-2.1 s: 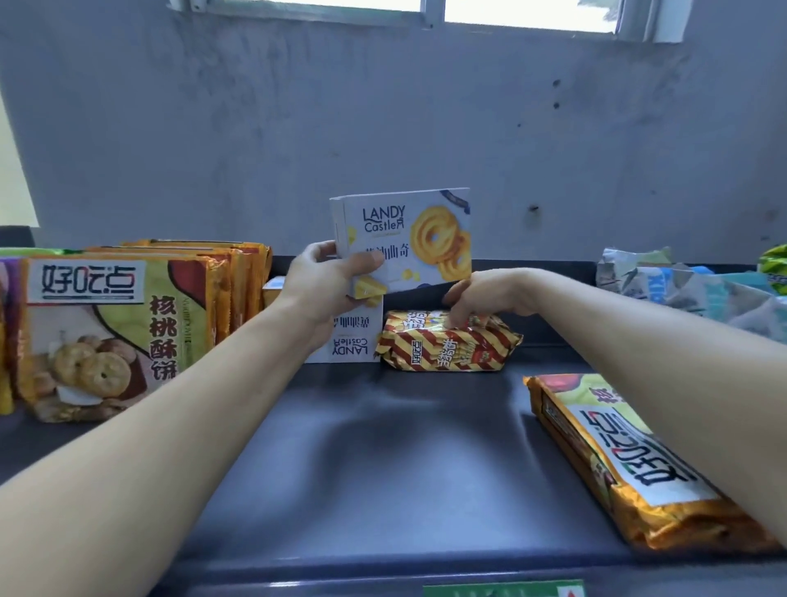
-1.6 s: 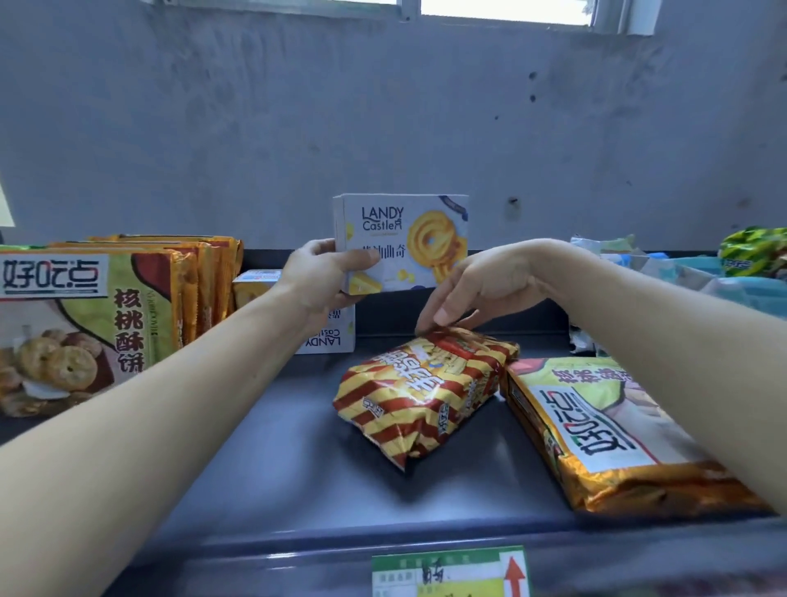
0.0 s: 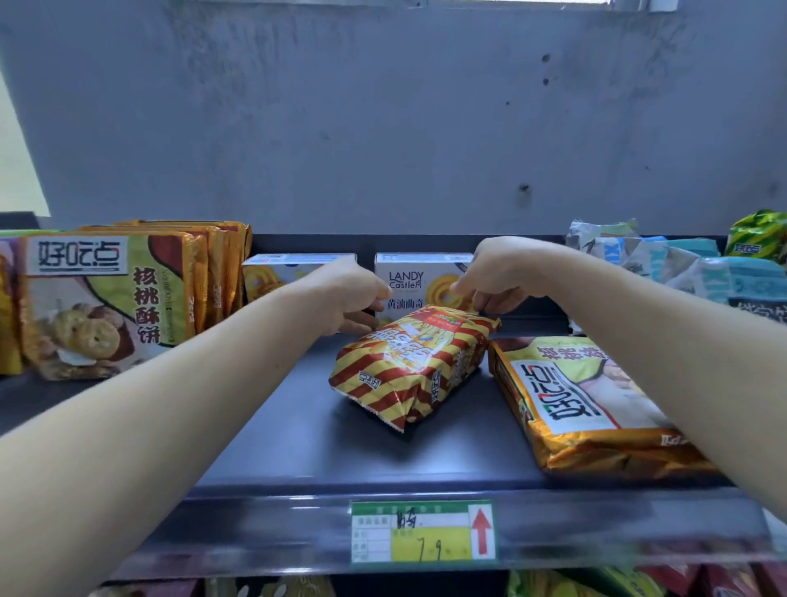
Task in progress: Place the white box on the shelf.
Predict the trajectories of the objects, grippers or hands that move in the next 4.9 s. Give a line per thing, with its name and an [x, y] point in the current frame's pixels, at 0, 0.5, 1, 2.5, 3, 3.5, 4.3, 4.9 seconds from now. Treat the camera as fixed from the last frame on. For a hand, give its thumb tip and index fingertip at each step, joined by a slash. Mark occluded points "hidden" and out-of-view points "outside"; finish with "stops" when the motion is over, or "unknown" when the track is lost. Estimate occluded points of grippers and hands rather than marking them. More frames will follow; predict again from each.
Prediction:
red and yellow striped biscuit bag: [412, 363] [411, 362] [384, 352] [776, 136] outside outside outside outside
left hand: [388, 292]/[383, 289] [448, 328]/[403, 338] [332, 349]/[383, 323] [719, 160]/[708, 97] outside outside outside outside
right hand: [451, 287]/[466, 297] [443, 302]/[453, 298] [401, 330]/[397, 308] [757, 176]/outside outside outside outside outside

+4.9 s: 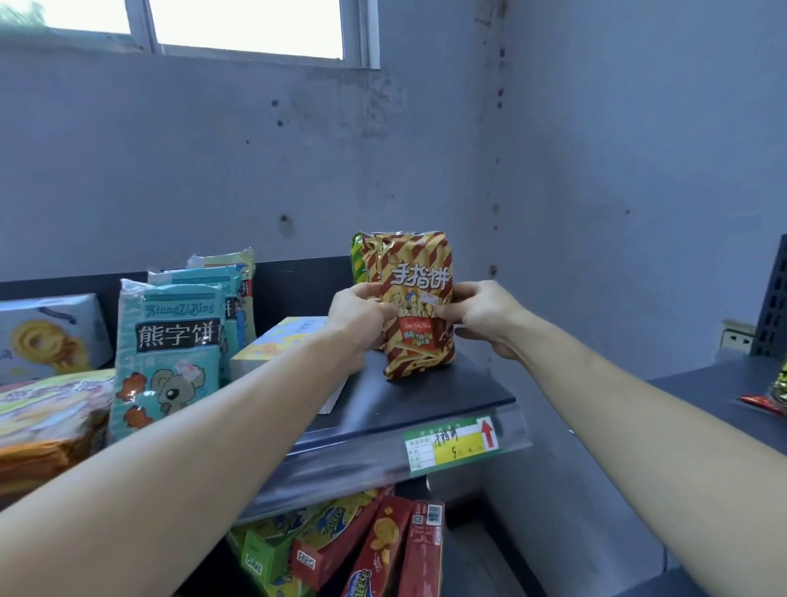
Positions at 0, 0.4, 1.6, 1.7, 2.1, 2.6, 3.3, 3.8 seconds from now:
red and yellow striped biscuit bag: [414, 303] [406, 305] [398, 304] [398, 304] [398, 304] [398, 304] hidden hidden
orange walnut biscuit pack: [47, 425] [47, 425] [47, 425] [47, 425] [47, 425] [48, 432] outside outside
left hand: [396, 310]/[384, 289] [381, 316]/[373, 293] outside outside outside outside outside outside
right hand: [433, 309]/[426, 295] [422, 310]/[418, 295] outside outside outside/[20, 331] [2, 361]/[38, 346] outside outside

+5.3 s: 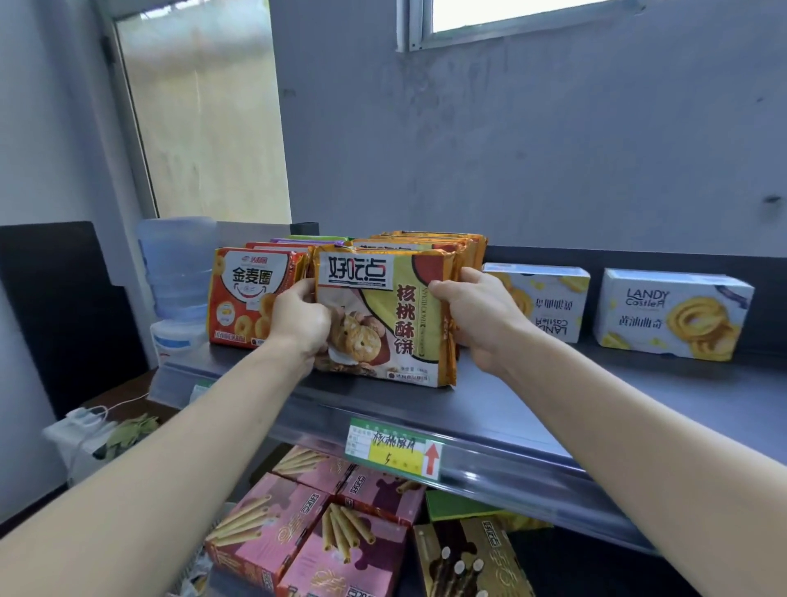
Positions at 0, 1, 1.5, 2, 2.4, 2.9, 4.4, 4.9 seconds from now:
white Landy Castle cookie box: [541, 302] [541, 302] [541, 302] [535, 302] [557, 289] [658, 263] [664, 328] [677, 339]
left hand: [338, 310]/[342, 279] [405, 288]/[407, 252] [532, 306]/[532, 297] [508, 311]/[487, 300] [514, 300]/[508, 264] [593, 291]/[586, 243] [613, 338]/[615, 308] [630, 341]/[625, 314]
right hand: [428, 282]/[421, 276] [515, 310]/[526, 295] [615, 295]/[606, 294] [583, 309]/[571, 304] [610, 298]/[602, 281] [751, 269]/[761, 239] [738, 327]/[742, 308] outside

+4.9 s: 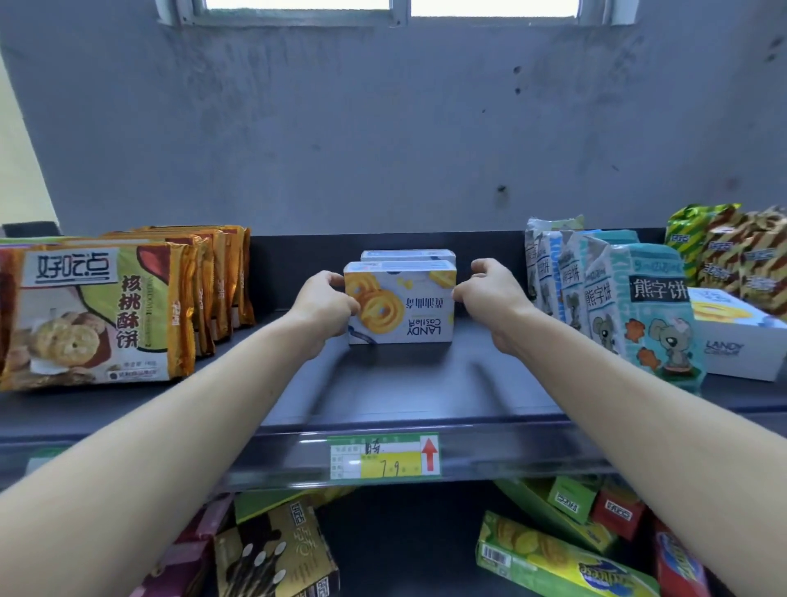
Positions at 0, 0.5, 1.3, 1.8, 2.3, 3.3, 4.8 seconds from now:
white Landy Castle cookie box: [400, 303] [409, 287] stops
white Landy Castle cookie box: [734, 332] [734, 332] [734, 332] [727, 323] [746, 322] outside [411, 325]
left hand: [353, 310]/[353, 288] [479, 291]/[501, 262] outside outside/[731, 329] [769, 330]/[709, 317] outside/[735, 128] [362, 345]/[351, 336]
right hand: [456, 292]/[468, 263] [569, 304]/[557, 272] outside [741, 311]/[723, 313] [749, 313]/[737, 316] outside [449, 310]/[454, 286]

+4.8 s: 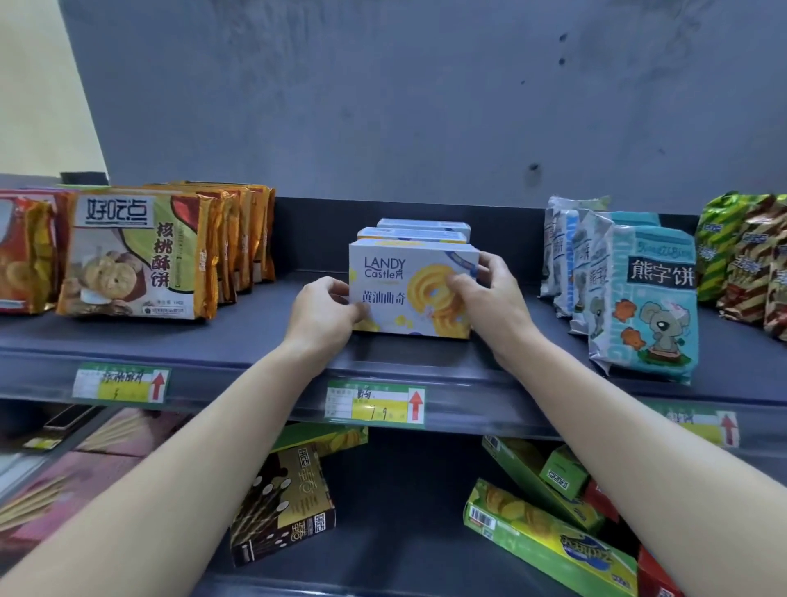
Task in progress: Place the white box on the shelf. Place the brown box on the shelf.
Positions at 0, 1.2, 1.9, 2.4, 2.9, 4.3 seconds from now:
left hand: [366, 303]/[358, 294] [389, 275]/[365, 249] [621, 341]/[639, 311] [596, 349]/[634, 328] [460, 505]/[494, 497] outside
right hand: [452, 277]/[460, 255] [478, 274]/[492, 246] [700, 339]/[701, 297] [741, 336]/[725, 302] [554, 446]/[529, 423] outside/[254, 559]

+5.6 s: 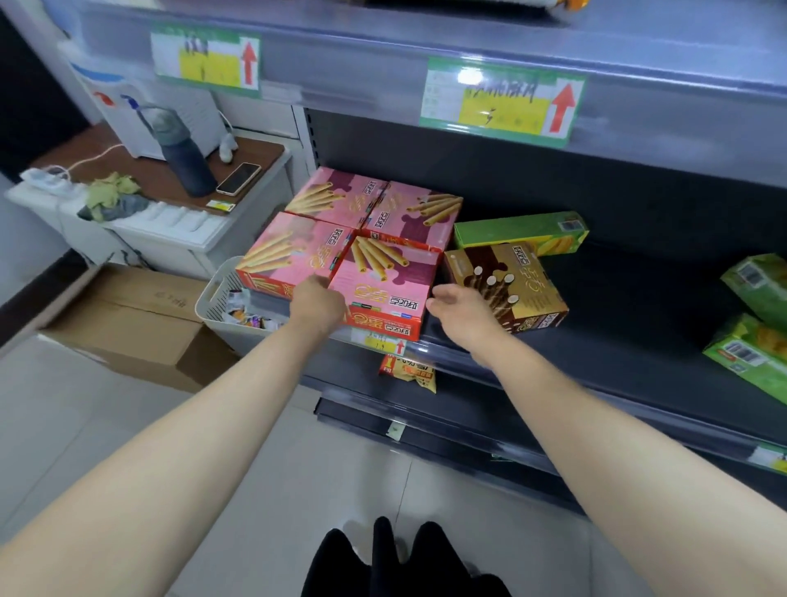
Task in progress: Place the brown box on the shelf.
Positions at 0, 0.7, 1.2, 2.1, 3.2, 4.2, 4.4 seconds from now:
brown egg roll box: [507, 287] [496, 288] [501, 295] [619, 338] outside outside outside
left hand: [329, 299]/[326, 283] [437, 288]/[443, 277] [465, 311]/[469, 304] [581, 324]/[577, 280] outside outside outside
right hand: [428, 297]/[427, 288] [509, 294]/[529, 289] [539, 298]/[552, 295] [695, 346]/[716, 304] outside outside outside

